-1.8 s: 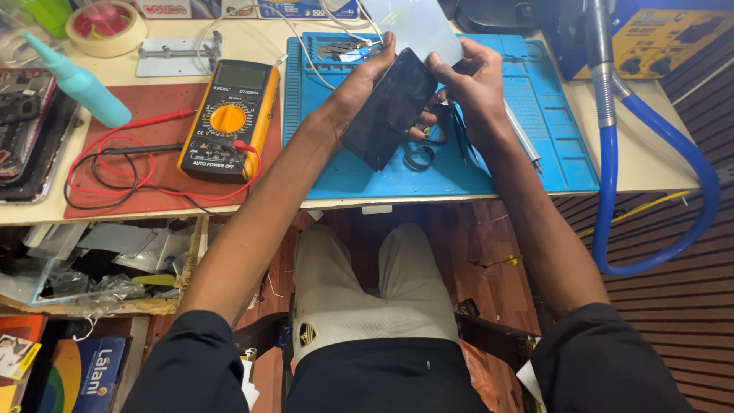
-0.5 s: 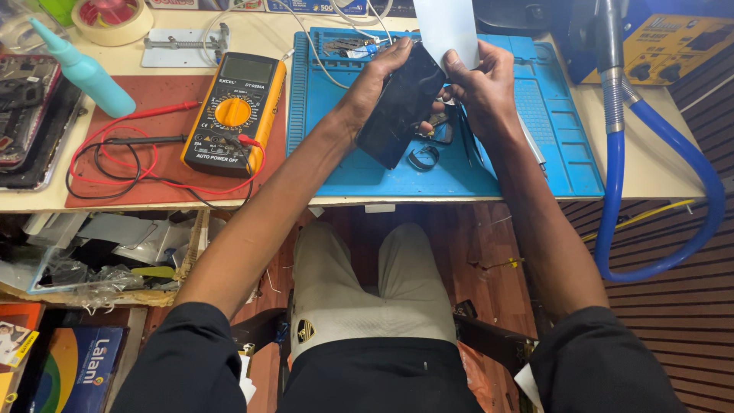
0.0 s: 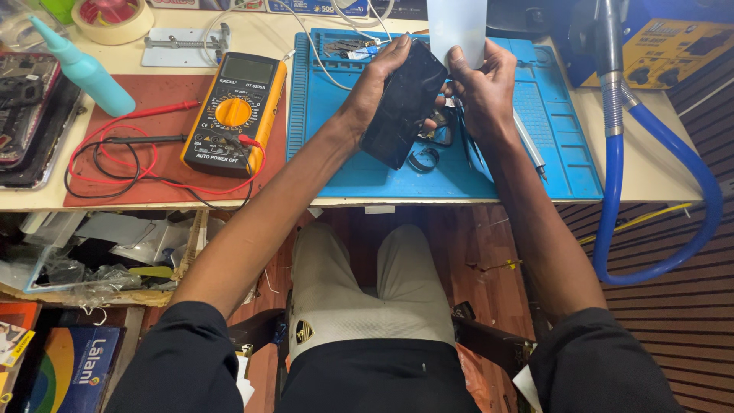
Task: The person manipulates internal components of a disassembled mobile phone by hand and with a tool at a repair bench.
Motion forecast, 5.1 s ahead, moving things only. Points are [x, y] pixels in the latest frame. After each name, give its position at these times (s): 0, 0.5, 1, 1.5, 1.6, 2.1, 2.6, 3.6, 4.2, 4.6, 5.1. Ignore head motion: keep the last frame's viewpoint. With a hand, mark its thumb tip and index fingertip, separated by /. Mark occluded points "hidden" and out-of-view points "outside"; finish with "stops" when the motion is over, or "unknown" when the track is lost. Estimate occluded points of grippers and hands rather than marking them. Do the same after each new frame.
phone display panel: [405, 104] [403, 102] [400, 100] [400, 100] [400, 101] [397, 102] [397, 94] [392, 86] [395, 97] [392, 92] [384, 84]
thin whitish plastic sheet: [458, 23] [465, 25] [471, 25] [484, 30] [485, 30] [490, 35] [489, 39] [464, 32] [478, 37] [471, 43] [456, 54]
left hand: [404, 36]/[436, 51] [400, 35]/[428, 44] [394, 35]/[422, 45] [391, 35]/[420, 45] [389, 36]/[419, 44] [390, 38]/[418, 47] [377, 29]/[413, 39] [360, 20]/[411, 27] [374, 25]/[425, 39] [364, 25]/[416, 34] [349, 22]/[399, 26]
right hand: [451, 48]/[445, 49] [453, 44]/[445, 47] [446, 55]/[438, 55] [440, 61]/[441, 62] [440, 62]/[441, 63] [440, 71]/[445, 64] [432, 78]/[442, 57] [452, 54]/[441, 65] [435, 76]/[437, 68] [427, 87]/[431, 73] [416, 98]/[421, 79]

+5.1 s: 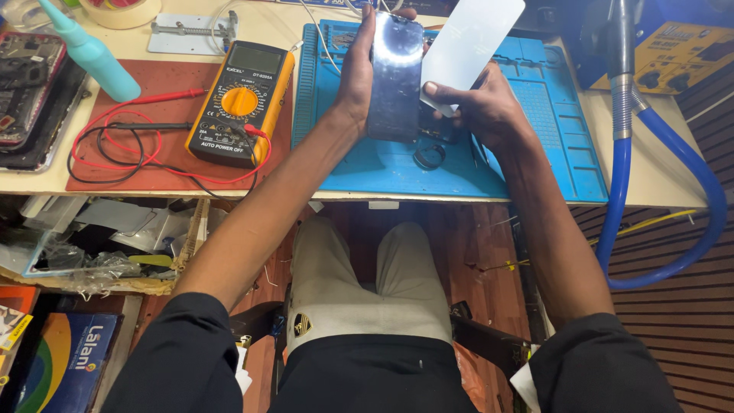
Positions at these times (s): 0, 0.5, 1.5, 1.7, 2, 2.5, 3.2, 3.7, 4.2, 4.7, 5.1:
phone display panel: [396, 77] [393, 76] [385, 70] [384, 69] [388, 63] [407, 84] [396, 75] [400, 68] [414, 82] [423, 78] [428, 79]
phone middle frame: hidden hidden hidden hidden hidden hidden hidden [387, 72] [405, 84] [414, 74] [419, 67]
thin whitish plastic sheet: [471, 48] [466, 52] [461, 62] [460, 63] [458, 52] [454, 60] [449, 69] [456, 64] stops
left hand: [363, 10]/[414, 17] [356, 8]/[408, 14] [342, 7]/[389, 17] [343, 5]/[396, 31] [342, 2]/[398, 18] [386, 9]/[430, 20] [371, 6]/[411, 15] [380, 1]/[402, 4] [416, 12]/[402, 11] [430, 22]/outside [451, 41]/outside
right hand: [428, 92]/[433, 72] [426, 97]/[432, 76] [426, 112]/[426, 77] [426, 111]/[428, 79] [428, 101]/[429, 70] [451, 65]/[452, 56] [445, 73]/[477, 37] [416, 89]/[422, 36] [416, 97]/[427, 37] [425, 97]/[440, 28] [432, 97]/[445, 32]

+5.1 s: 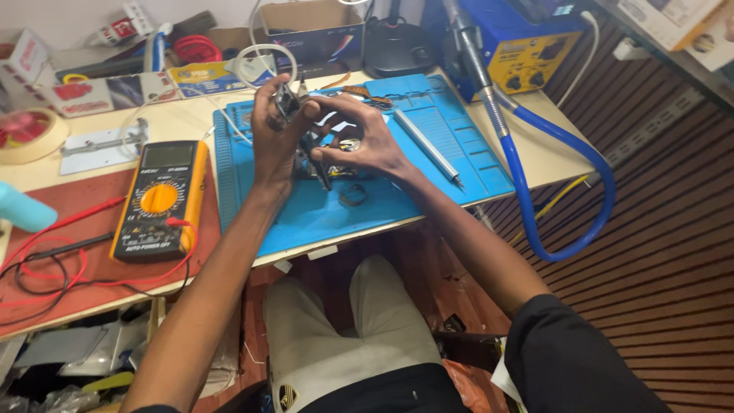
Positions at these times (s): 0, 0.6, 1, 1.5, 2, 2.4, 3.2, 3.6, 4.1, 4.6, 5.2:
phone display panel: [310, 140] [307, 135] [297, 123] [303, 128] [288, 161] [296, 137] [281, 119] [269, 114] stops
phone middle frame: [299, 133] [298, 134] [290, 125] [300, 129] [284, 164] [289, 141] [271, 127] [260, 124] stops
left hand: [312, 108]/[289, 79] [304, 105]/[296, 88] [230, 85]/[292, 77] [262, 89]/[299, 90] [284, 97]/[312, 101] [276, 95]/[293, 83] [235, 87]/[246, 64] [216, 96]/[229, 54] [213, 93]/[219, 52] [211, 92]/[213, 49] [213, 92]/[206, 49]
right hand: [316, 155]/[311, 100] [311, 152]/[303, 98] [304, 151]/[294, 82] [312, 161]/[299, 94] [319, 169]/[282, 141] [322, 146]/[287, 132] [298, 158]/[292, 112] [293, 160]/[287, 114] [291, 166]/[285, 118] stops

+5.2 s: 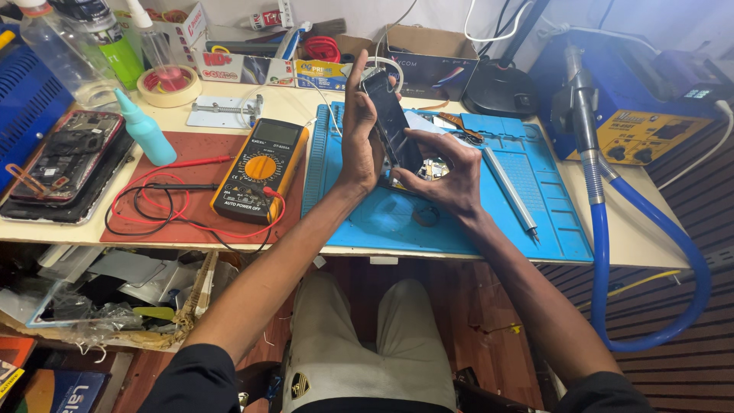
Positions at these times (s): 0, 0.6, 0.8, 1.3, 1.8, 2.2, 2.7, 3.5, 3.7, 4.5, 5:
left hand: [361, 94]/[362, 56] [377, 94]/[358, 53] [368, 93]/[362, 52] [358, 91]/[376, 59] [355, 89]/[374, 59] [353, 90]/[375, 60] [351, 89]/[375, 60] [352, 88]/[375, 60] [352, 88]/[376, 60] [351, 88]/[377, 62] [346, 85]/[356, 55]

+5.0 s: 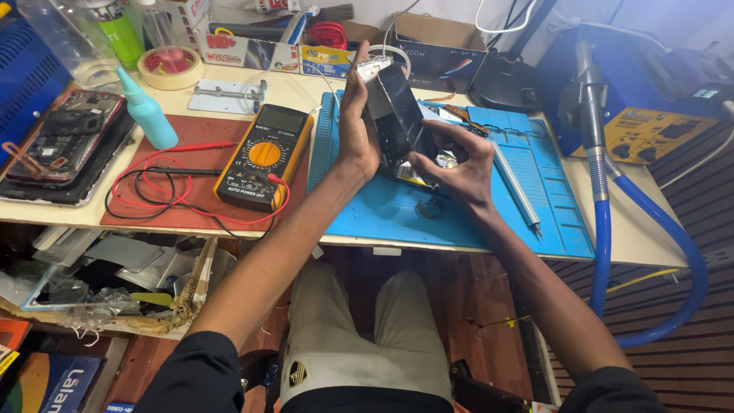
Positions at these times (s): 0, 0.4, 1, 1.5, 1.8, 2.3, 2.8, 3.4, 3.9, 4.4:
phone display panel: [401, 115] [403, 115] [434, 84] [429, 88] [437, 100] [430, 105] [433, 110] [434, 96] [444, 87] [452, 84]
phone middle frame: [383, 115] [386, 117] [398, 122] [391, 120] [389, 124] [383, 124] [377, 121] [379, 114] [395, 123] [388, 120]
left hand: [353, 73]/[364, 42] [364, 74]/[366, 48] [379, 80]/[377, 66] [376, 80]/[368, 73] [388, 79]/[380, 71] [379, 77]/[372, 70] [367, 74]/[363, 78] [353, 73]/[362, 74] [392, 87]/[397, 80] [379, 82]/[375, 82]
right hand: [410, 162]/[426, 124] [415, 155]/[427, 121] [440, 131]/[448, 108] [435, 137]/[445, 110] [464, 118]/[437, 114] [469, 113]/[435, 112] [478, 112]/[436, 112] [455, 128]/[445, 113] [453, 124]/[456, 110] [463, 122]/[467, 109]

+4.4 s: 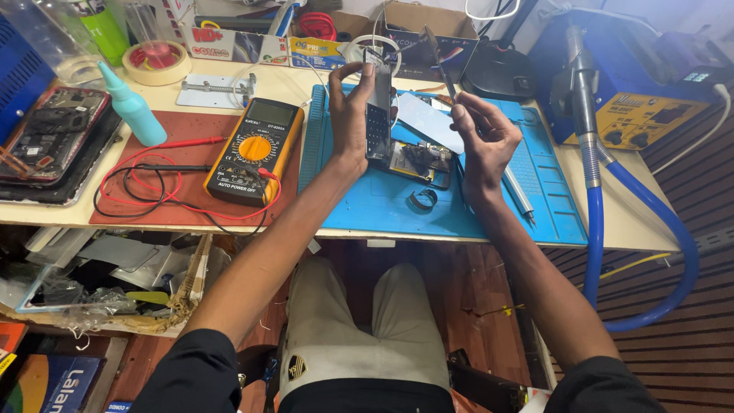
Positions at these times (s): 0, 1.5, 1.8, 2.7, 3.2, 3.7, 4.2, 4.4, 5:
phone display panel: [443, 71] [425, 107] [423, 111] [415, 109] [412, 105] [424, 128] [425, 135] [422, 126] [430, 126]
phone middle frame: [377, 109] [378, 127] [381, 132] [373, 153] stops
left hand: [367, 70]/[364, 70] [349, 70]/[386, 74] [348, 73]/[368, 79] [409, 93]/[393, 54] [355, 65]/[378, 66] [330, 62]/[380, 120] [420, 127]/[430, 105] [416, 117]/[423, 95] [416, 110]/[424, 102]
right hand: [455, 110]/[458, 96] [463, 112]/[419, 106] [463, 112]/[425, 106] [459, 106]/[427, 106] [466, 105]/[435, 113] [471, 102]/[451, 112] [496, 95]/[445, 111] [481, 98]/[442, 111] [466, 105]/[447, 114]

